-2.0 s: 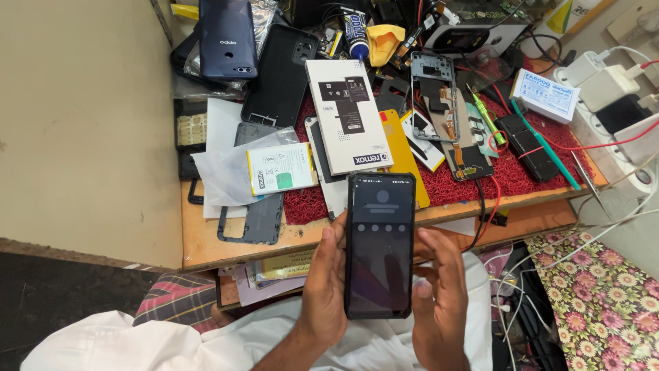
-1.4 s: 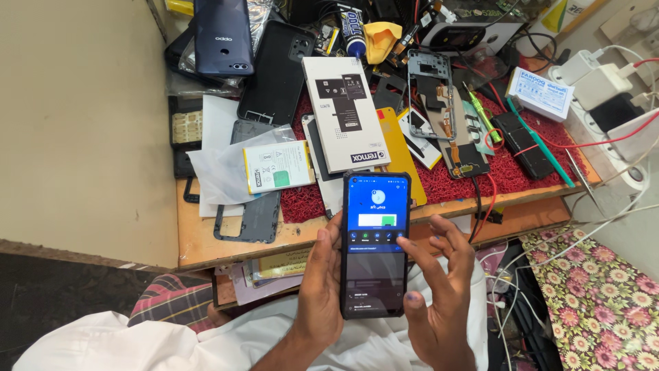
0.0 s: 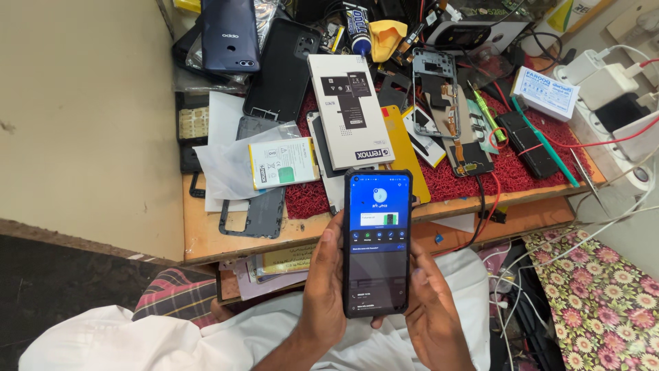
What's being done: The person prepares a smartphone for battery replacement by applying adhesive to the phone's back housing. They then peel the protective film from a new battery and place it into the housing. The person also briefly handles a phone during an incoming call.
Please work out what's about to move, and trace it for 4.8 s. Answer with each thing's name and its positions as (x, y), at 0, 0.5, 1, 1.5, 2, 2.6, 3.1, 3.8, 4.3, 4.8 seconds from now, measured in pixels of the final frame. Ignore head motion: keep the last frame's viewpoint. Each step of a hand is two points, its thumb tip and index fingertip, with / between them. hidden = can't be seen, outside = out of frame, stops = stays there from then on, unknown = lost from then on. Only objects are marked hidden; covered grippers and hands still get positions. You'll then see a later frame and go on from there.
black smartphone: (378, 243) (380, 245) (378, 245) (383, 246) (431, 224) (510, 130) (498, 133) stops
white Remox phone battery: (284, 163) (284, 163) (284, 163) (284, 163) (284, 163) (284, 163) (284, 163) (293, 160) (283, 167) (311, 219)
translucent Remox plastic pouch: (235, 165) (235, 165) (235, 165) (235, 165) (235, 165) (235, 165) (235, 165) (205, 169) (236, 163) (249, 165)
left hand: (320, 234)/(359, 211) (350, 241)/(368, 213) (335, 240)/(363, 211) (337, 241)/(369, 213) (377, 232)/(389, 218) (319, 195)/(318, 183) (315, 190)/(313, 175) (296, 189)/(284, 127) (291, 185)/(287, 142) (298, 262)/(263, 179)
right hand: (422, 269)/(393, 237) (410, 280)/(395, 241) (382, 305)/(396, 237) (372, 293)/(400, 229) (496, 234)/(442, 210) (580, 111)/(534, 119) (549, 123)/(558, 121) (365, 274)/(365, 260) (318, 192)/(323, 156) (340, 222)/(332, 215)

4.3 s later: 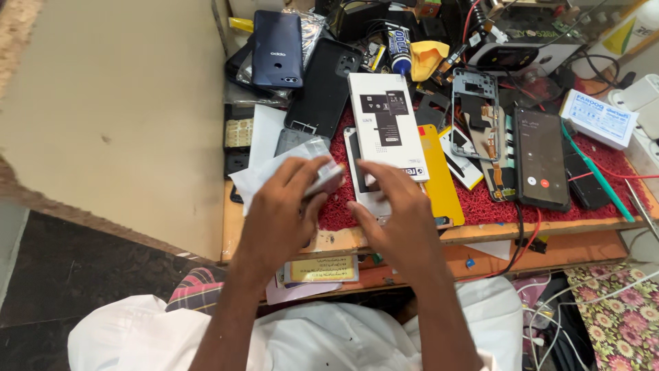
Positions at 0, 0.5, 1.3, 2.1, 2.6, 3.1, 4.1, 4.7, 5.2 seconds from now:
white Remox phone battery: (319, 179) (344, 232) (408, 223) (413, 240) (374, 267) (324, 216) (325, 273) (326, 287) (333, 297)
translucent Remox plastic pouch: (276, 173) (288, 176) (287, 187) (325, 228) (349, 251) (309, 193) (315, 246) (313, 260) (318, 265)
white Remox battery box: (387, 128) (387, 128) (387, 128) (387, 128) (387, 128) (387, 128) (387, 128) (383, 127) (399, 115)
left hand: (328, 198)/(327, 158) (329, 274)/(303, 191) (313, 214)/(308, 205) (299, 193)/(300, 190) (330, 219)/(342, 217) (312, 196)/(314, 181) (310, 250)/(308, 229) (305, 267)/(297, 242) (315, 272)/(305, 246)
right hand: (354, 207)/(361, 174) (373, 238)/(366, 231) (423, 248)/(420, 227) (442, 261)/(431, 238) (411, 270)/(400, 260) (405, 206)/(410, 188) (416, 172)/(429, 158) (353, 168)/(402, 115) (390, 147)/(423, 102)

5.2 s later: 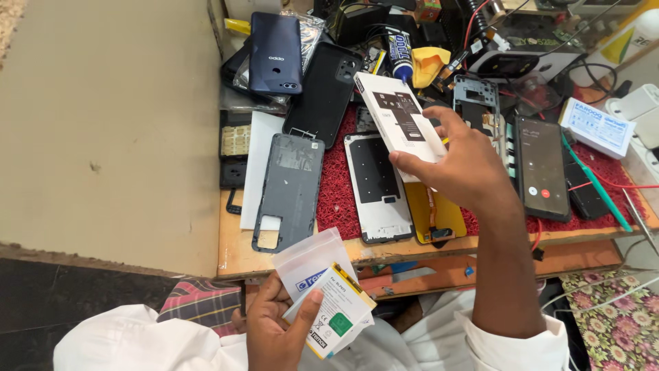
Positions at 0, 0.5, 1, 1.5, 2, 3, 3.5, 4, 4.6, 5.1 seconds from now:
white Remox phone battery: (333, 310) (333, 186) (332, 166) (297, 167) (297, 167) (297, 167) (297, 167) (335, 166) (327, 172) (322, 168)
translucent Remox plastic pouch: (317, 276) (322, 148) (323, 139) (290, 179) stops
white Remox battery box: (402, 124) (400, 133) (390, 142) (368, 123) (383, 136) (367, 118) (404, 161) (436, 159) (412, 150) (406, 149)
left hand: (318, 291)/(307, 262) (319, 167)/(306, 136) (320, 143)/(290, 96) (335, 66)/(404, 52) (360, 81)/(426, 63) (336, 76)/(392, 52) (402, 111)/(473, 104) (367, 177)/(352, 154) (354, 190)/(335, 119) (357, 178)/(334, 109)
right hand: (397, 161)/(430, 114) (402, 178)/(429, 120) (395, 199)/(433, 124) (479, 165)/(473, 150) (447, 210)/(430, 209) (480, 280)/(463, 261) (473, 237)/(452, 229) (495, 218)/(496, 190) (470, 193)/(482, 170) (487, 219)/(491, 200)

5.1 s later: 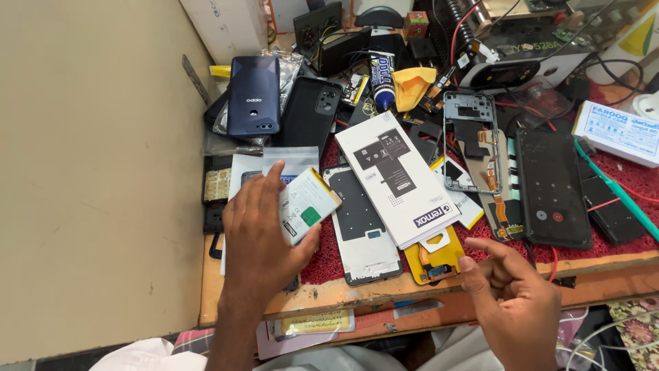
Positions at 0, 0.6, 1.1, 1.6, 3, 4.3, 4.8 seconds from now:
black smartphone: (553, 189) (553, 189) (508, 188) (462, 187) (390, 179) stops
white Remox phone battery: (304, 205) (268, 191) (293, 208) (298, 211) (320, 254) (325, 263) (325, 266)
left hand: (316, 226)/(278, 161) (321, 205)/(290, 151) (329, 204)/(302, 152) (315, 205)/(284, 152) (297, 265)/(273, 207) (261, 254)/(270, 233) (269, 255)/(271, 231)
right hand: (466, 263)/(472, 240) (535, 221)/(648, 189) unknown

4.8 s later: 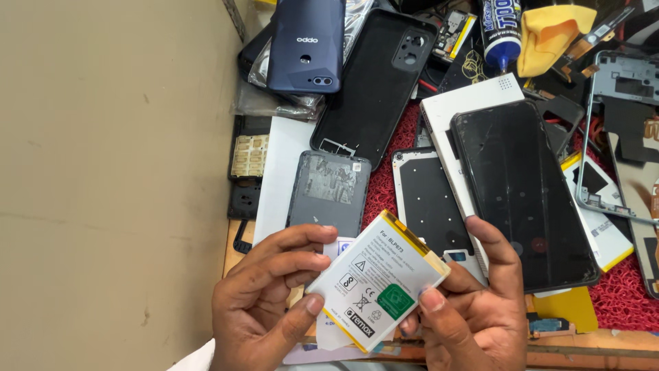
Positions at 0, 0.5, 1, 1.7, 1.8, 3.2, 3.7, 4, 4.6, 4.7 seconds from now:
black smartphone: (523, 196) (523, 196) (523, 196) (523, 196) (523, 196) (517, 196) (501, 185) (578, 156) outside outside
white Remox phone battery: (378, 280) (378, 279) (376, 277) (377, 277) (376, 278) (344, 269) (342, 285) (339, 300) (314, 333) (333, 370)
translucent Remox plastic pouch: (335, 299) (335, 299) (335, 299) (335, 299) (335, 299) (335, 299) (335, 299) (335, 299) (343, 323) (353, 344)
left hand: (318, 295)/(324, 259) (317, 296)/(322, 255) (319, 295)/(322, 256) (320, 297)/(323, 258) (319, 297)/(320, 257) (303, 276)/(300, 246) (299, 283)/(295, 257) (296, 292)/(291, 266) (279, 310)/(266, 284) (291, 333)/(271, 304)
right hand: (431, 288)/(474, 224) (432, 285)/(476, 222) (431, 283)/(475, 223) (431, 283)/(473, 224) (429, 284)/(471, 226) (497, 304)/(575, 263) (504, 277)/(635, 187) outside outside outside

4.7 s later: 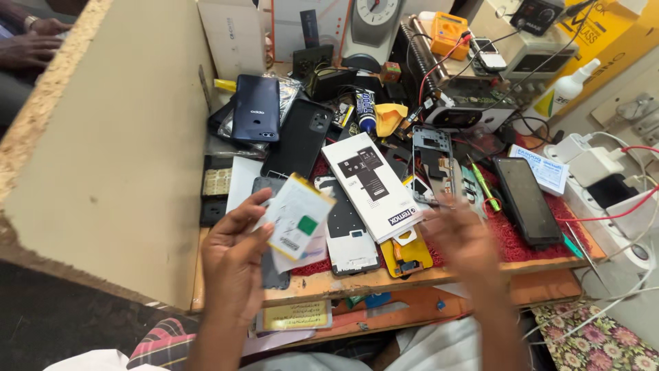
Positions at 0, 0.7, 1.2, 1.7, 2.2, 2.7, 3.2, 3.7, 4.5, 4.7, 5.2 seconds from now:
white Remox phone battery: (295, 216) (369, 181) (362, 176) (349, 178) (364, 177) (445, 143) (462, 163) stops
translucent Remox plastic pouch: (300, 245) (377, 197) (368, 191) (356, 192) (369, 188) (451, 154) (469, 174) stops
white Remox battery box: (373, 187) (373, 187) (368, 185) (356, 184) (362, 181) (444, 153) (460, 167) stops
silver and black phone frame: (346, 225) (346, 225) (346, 225) (346, 225) (346, 225) (346, 225) (346, 225) (340, 219) (332, 211) (336, 217) (336, 217)
blue adhesive tube: (366, 111) (366, 111) (366, 111) (366, 111) (366, 111) (366, 111) (366, 111) (366, 111) (398, 136) (383, 212) (456, 307)
left hand: (271, 228)/(262, 212) (359, 200)/(348, 174) (268, 253)/(263, 234) (259, 247)/(256, 232) (287, 119)/(237, 88) (313, 157)/(278, 134) (332, 226)/(324, 222) (343, 226)/(334, 209) (374, 208)/(355, 191) (392, 242)/(392, 236) (437, 349)/(438, 308)
right hand: (431, 224)/(437, 201) (381, 179)/(384, 165) (344, 203)/(378, 141) (342, 214)/(355, 147) (359, 213)/(374, 151) (430, 180)/(461, 115) (373, 249)/(391, 203) (347, 270)/(351, 254) (403, 164)/(413, 157) (409, 271)/(413, 245) (518, 293)/(481, 281)

